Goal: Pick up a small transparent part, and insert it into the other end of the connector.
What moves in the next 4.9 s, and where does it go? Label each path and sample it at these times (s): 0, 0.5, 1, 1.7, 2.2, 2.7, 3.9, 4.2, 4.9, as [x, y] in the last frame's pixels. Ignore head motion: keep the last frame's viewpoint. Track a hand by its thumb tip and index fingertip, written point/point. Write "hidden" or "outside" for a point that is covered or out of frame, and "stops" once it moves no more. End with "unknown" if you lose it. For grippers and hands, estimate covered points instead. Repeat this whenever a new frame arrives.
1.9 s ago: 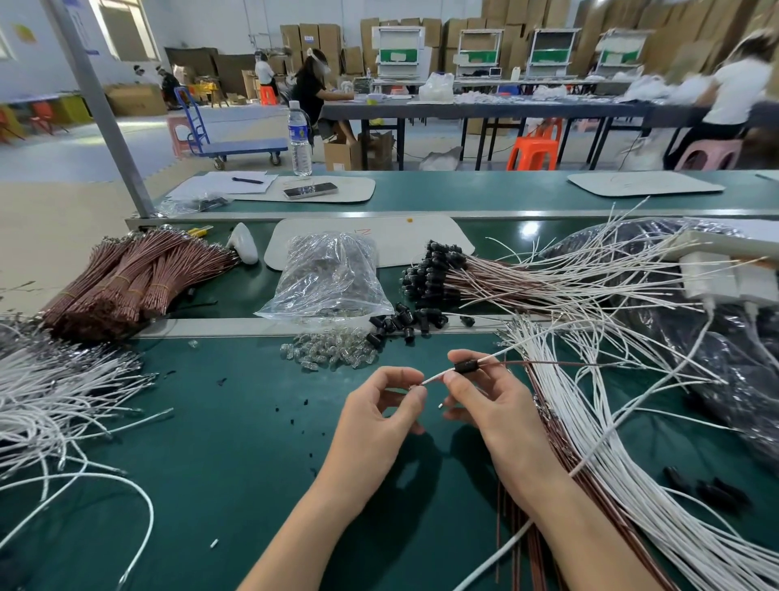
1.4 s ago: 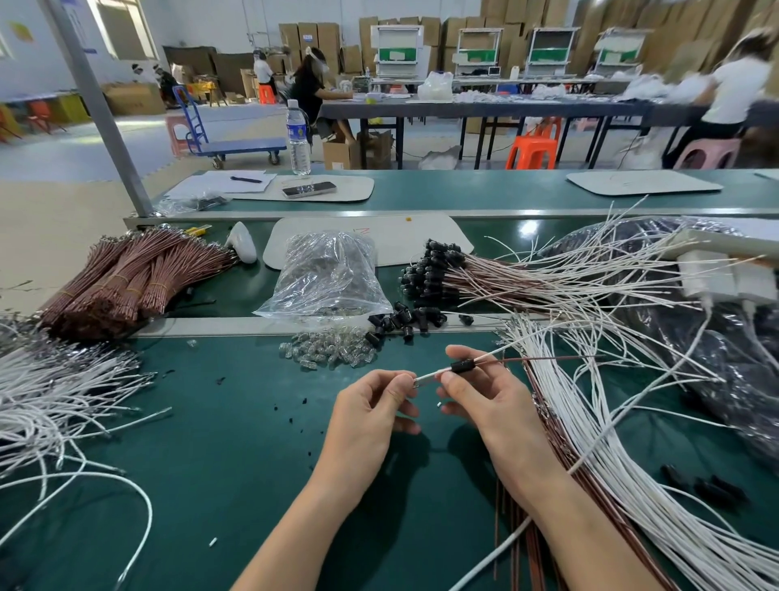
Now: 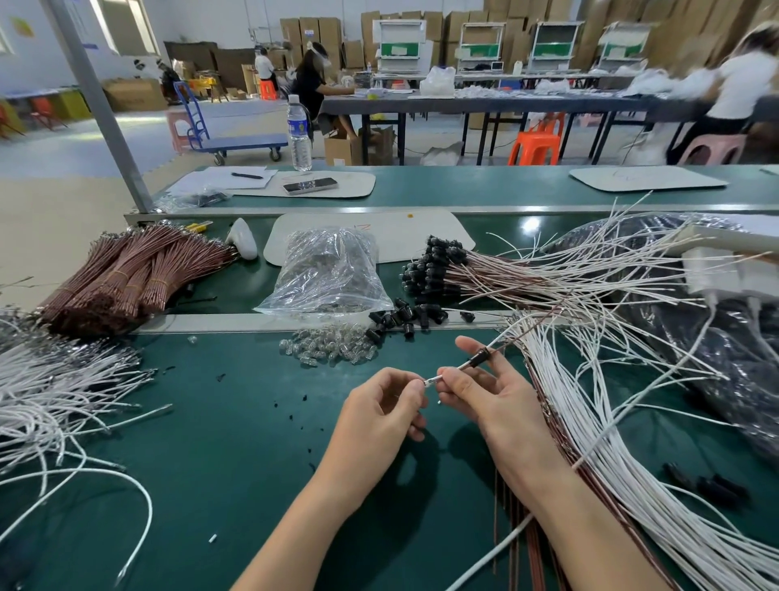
small transparent part: hidden hidden hidden hidden hidden [380, 345] [432, 373] stops
left hand: [416, 384]/[426, 392] [414, 382]/[423, 393] [416, 383]/[424, 393] [419, 380]/[429, 388] [340, 362]/[330, 344] [379, 353]/[381, 344] [426, 380]/[435, 368] [424, 379]/[432, 365] [426, 385]/[435, 366]
right hand: [446, 372]/[453, 339] [433, 382]/[449, 341] [432, 380]/[451, 339] [432, 377]/[421, 374] [439, 373]/[429, 374] [446, 368]/[432, 370] stops

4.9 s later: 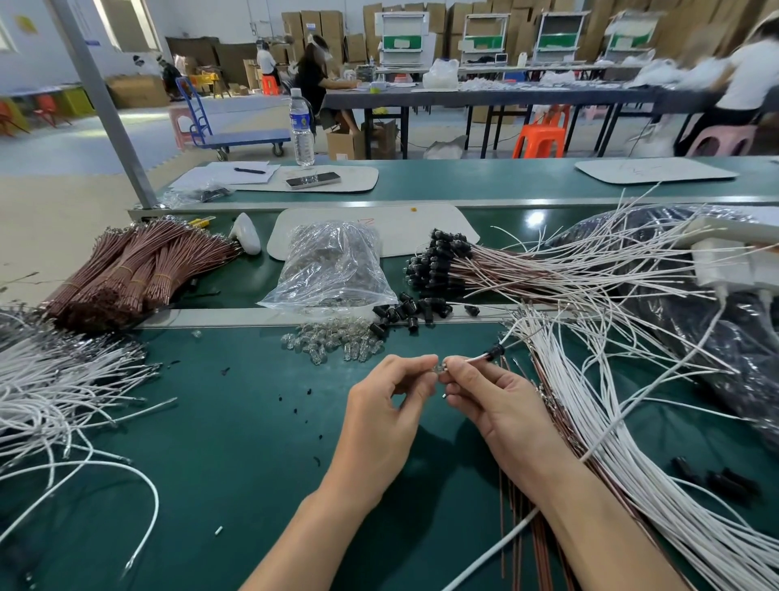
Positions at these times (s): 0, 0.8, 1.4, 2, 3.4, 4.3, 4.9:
black connector with white and brown wires: [495, 352] [495, 356] [492, 353] [481, 353] [470, 354] [437, 366] [412, 368]
left hand: [430, 379]/[439, 360] [427, 380]/[439, 358] [432, 378]/[440, 356] [426, 377]/[429, 359] [431, 375]/[427, 370] [430, 380]/[433, 365] [425, 367]/[401, 379]
right hand: [456, 363]/[440, 362] [451, 366]/[437, 366] [450, 364]/[436, 364] [442, 371]/[426, 368] [480, 349]/[453, 347] [449, 361]/[424, 353] [433, 367]/[427, 365]

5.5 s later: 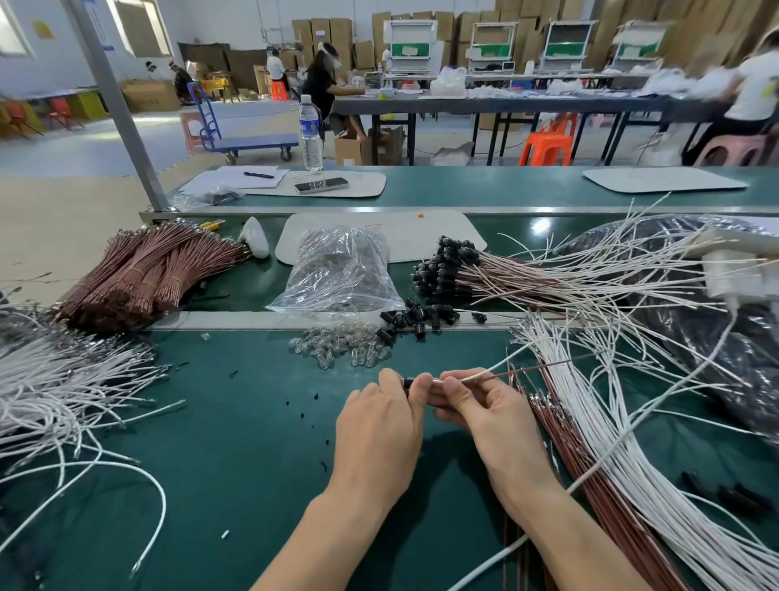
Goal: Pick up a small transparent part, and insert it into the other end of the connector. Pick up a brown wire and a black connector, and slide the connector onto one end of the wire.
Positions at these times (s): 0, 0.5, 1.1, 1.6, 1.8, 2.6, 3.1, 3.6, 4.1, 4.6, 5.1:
black connector with white and brown wires: [416, 383] [422, 373] [430, 380] [423, 369] [411, 337] [530, 275] [528, 264] hidden hidden hidden hidden
brown wire: hidden hidden hidden hidden hidden hidden hidden [442, 327] [280, 351] [321, 347] [369, 357]
black connector: hidden hidden hidden hidden hidden hidden hidden hidden [433, 322] [452, 343] [471, 352]
left hand: [424, 380]/[402, 402] [427, 376]/[426, 384] [427, 377]/[413, 407] [400, 352]/[408, 382] [337, 331]/[349, 337] [499, 295]/[486, 316] [547, 429]/[532, 440] [454, 335]/[461, 352] [274, 348]/[288, 346] [319, 347]/[324, 343] [365, 359]/[371, 354]
right hand: [444, 379]/[437, 380] [454, 367]/[439, 365] [434, 373]/[421, 379] [450, 367]/[440, 364] [488, 350]/[475, 339] [581, 265]/[574, 256] [589, 296]/[586, 279] [564, 311]/[566, 286] [421, 322]/[429, 323] [446, 347]/[444, 332] [477, 354]/[479, 345]

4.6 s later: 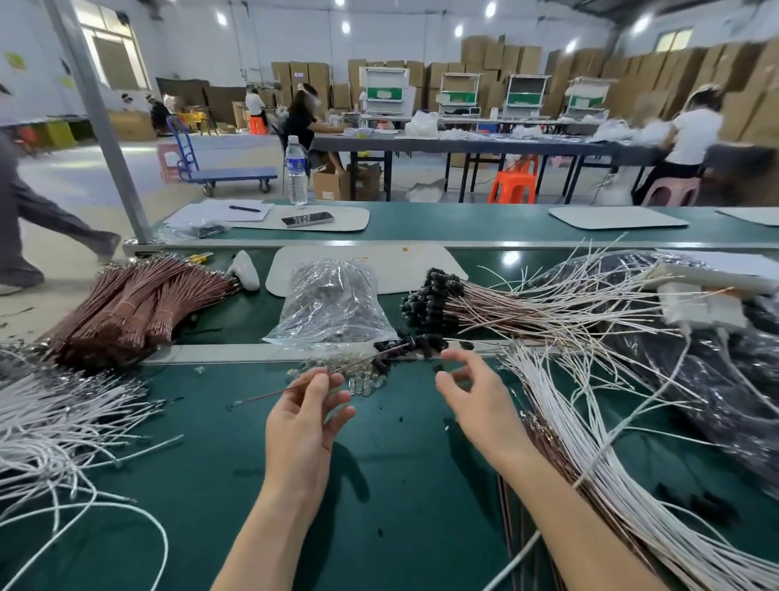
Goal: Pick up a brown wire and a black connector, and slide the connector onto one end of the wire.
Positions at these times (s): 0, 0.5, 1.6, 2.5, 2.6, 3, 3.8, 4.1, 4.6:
brown wire: [323, 375] [369, 384] [403, 397] [474, 383] [482, 381] [505, 369] [542, 359] [559, 361] [564, 365]
black connector: [446, 369] [464, 376] [444, 391] [441, 391] [434, 396] [471, 383] [509, 370] [523, 372] [529, 374]
left hand: [320, 376]/[326, 372] [365, 386]/[371, 382] [397, 395]/[402, 398] [403, 403]/[408, 396] [413, 409]/[417, 400] [415, 405]/[419, 398] [411, 388]/[425, 387] [469, 337]/[466, 325] [460, 327]/[472, 323]
right hand: [440, 372]/[437, 359] [470, 378]/[471, 370] [447, 402]/[446, 381] [445, 402]/[440, 380] [441, 405]/[433, 383] [467, 387]/[466, 367] [505, 372]/[506, 345] [522, 372]/[521, 346] [525, 375]/[526, 350]

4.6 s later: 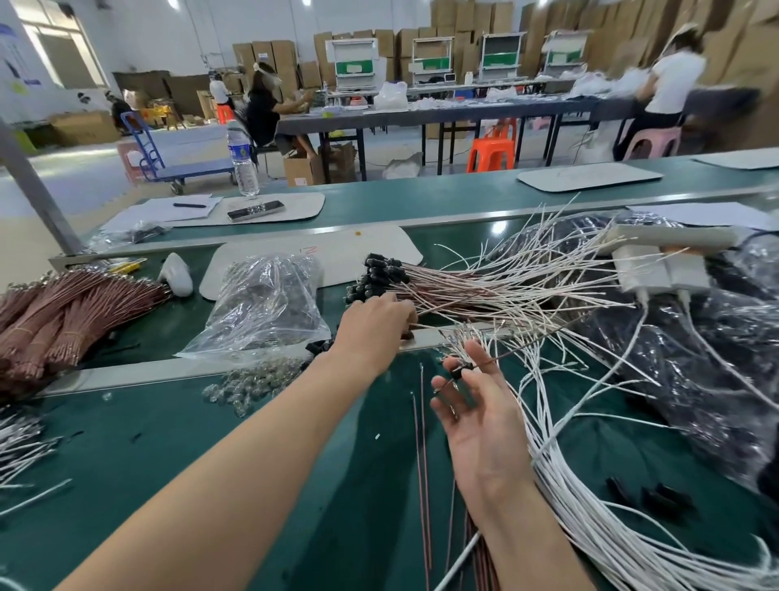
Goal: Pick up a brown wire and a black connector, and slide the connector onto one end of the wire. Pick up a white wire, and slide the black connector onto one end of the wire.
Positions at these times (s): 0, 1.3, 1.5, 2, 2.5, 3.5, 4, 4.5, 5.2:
brown wire: [499, 356] [627, 364] [646, 360] [637, 362] [496, 361] [475, 362] [490, 366] [489, 367] [481, 369]
black connector: [461, 369] [553, 370] [558, 371] [553, 372] [449, 367] [430, 369] [447, 367] [440, 367] [429, 370]
white wire: hidden hidden hidden [482, 362] [387, 274] [273, 407] stops
left hand: [398, 319]/[412, 313] [479, 382]/[451, 406] [488, 382]/[464, 396] [486, 369]/[474, 386] [299, 257]/[310, 257] [273, 401]/[288, 400] [268, 399]/[279, 396] [269, 399]/[280, 396] [268, 400]/[290, 403]
right hand: [458, 371]/[458, 342] [557, 368]/[569, 344] [559, 368]/[571, 345] [558, 371]/[572, 346] [449, 370]/[446, 340] [428, 381]/[424, 348] [445, 373]/[440, 346] [439, 377]/[436, 349] [427, 380]/[425, 353]

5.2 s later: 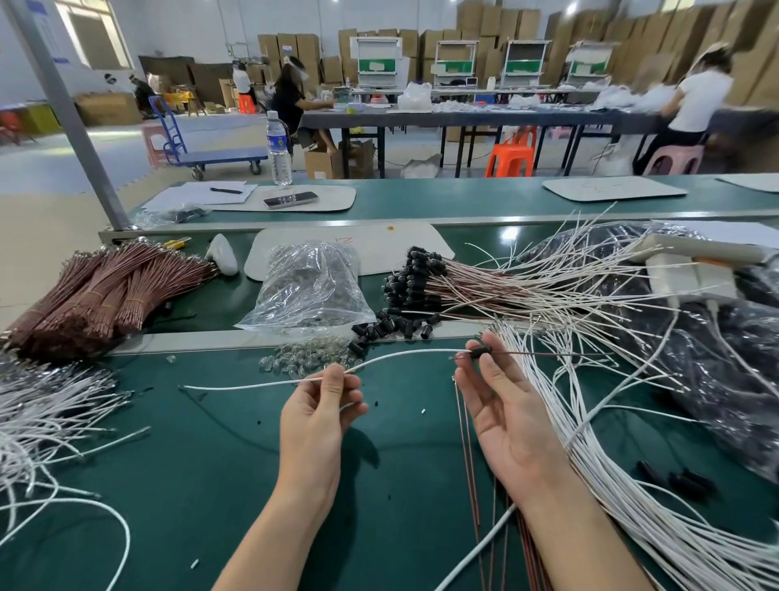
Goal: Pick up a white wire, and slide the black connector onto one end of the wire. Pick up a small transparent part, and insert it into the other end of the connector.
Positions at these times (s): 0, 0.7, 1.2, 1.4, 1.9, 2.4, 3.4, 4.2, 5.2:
brown wire: [529, 353] [481, 358] [471, 379] [466, 382] [444, 376] [431, 372] [397, 348] [476, 373] [479, 361]
black connector: [480, 352] [439, 366] [403, 387] [396, 386] [383, 379] [367, 373] [349, 364] [422, 386] [431, 385]
white wire: [335, 375] [337, 380] [367, 387] [363, 386] [389, 375] [474, 353] [445, 355] [497, 382] [499, 367]
left hand: [335, 367]/[350, 374] [365, 371]/[376, 381] [389, 381]/[398, 384] [382, 379]/[389, 384] [367, 372]/[375, 371] [351, 369]/[360, 373] [335, 366]/[340, 367] [385, 384]/[395, 389] [396, 391]/[406, 399]
right hand: [478, 361]/[476, 336] [441, 378]/[432, 351] [402, 401]/[393, 371] [413, 386]/[401, 374] [458, 360]/[449, 361] [552, 339]/[549, 342] [423, 374]/[414, 381] [420, 383]/[410, 376] [406, 390]/[419, 377]

